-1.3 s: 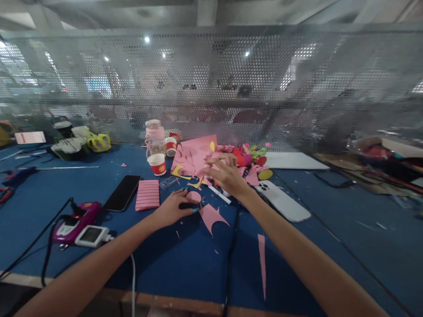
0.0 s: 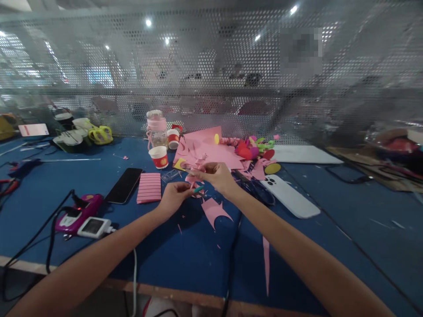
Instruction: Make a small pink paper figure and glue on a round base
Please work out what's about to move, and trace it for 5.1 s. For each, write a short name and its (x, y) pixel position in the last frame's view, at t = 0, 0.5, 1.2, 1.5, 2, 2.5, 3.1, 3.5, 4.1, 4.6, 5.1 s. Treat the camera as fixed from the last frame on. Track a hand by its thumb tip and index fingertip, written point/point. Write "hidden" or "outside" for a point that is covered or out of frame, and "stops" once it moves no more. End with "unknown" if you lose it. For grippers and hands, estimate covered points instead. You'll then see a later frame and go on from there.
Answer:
pen-like stick with pink paper decoration: (194, 172) (195, 173) (206, 174) stops
left hand: (202, 190)/(197, 191) (198, 192)/(193, 180) (199, 224)/(200, 193) (201, 229)/(203, 198) (202, 225)/(204, 198) unknown
right hand: (192, 173)/(202, 178) (192, 175)/(202, 177) (201, 177)/(201, 178) stops

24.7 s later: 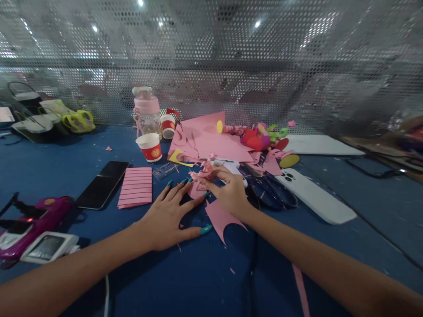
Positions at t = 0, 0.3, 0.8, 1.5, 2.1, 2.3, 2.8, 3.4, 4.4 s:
pen-like stick with pink paper decoration: (206, 171) (207, 170) (207, 169) (209, 169) (205, 172) (205, 172) (204, 172) (214, 167) (209, 172)

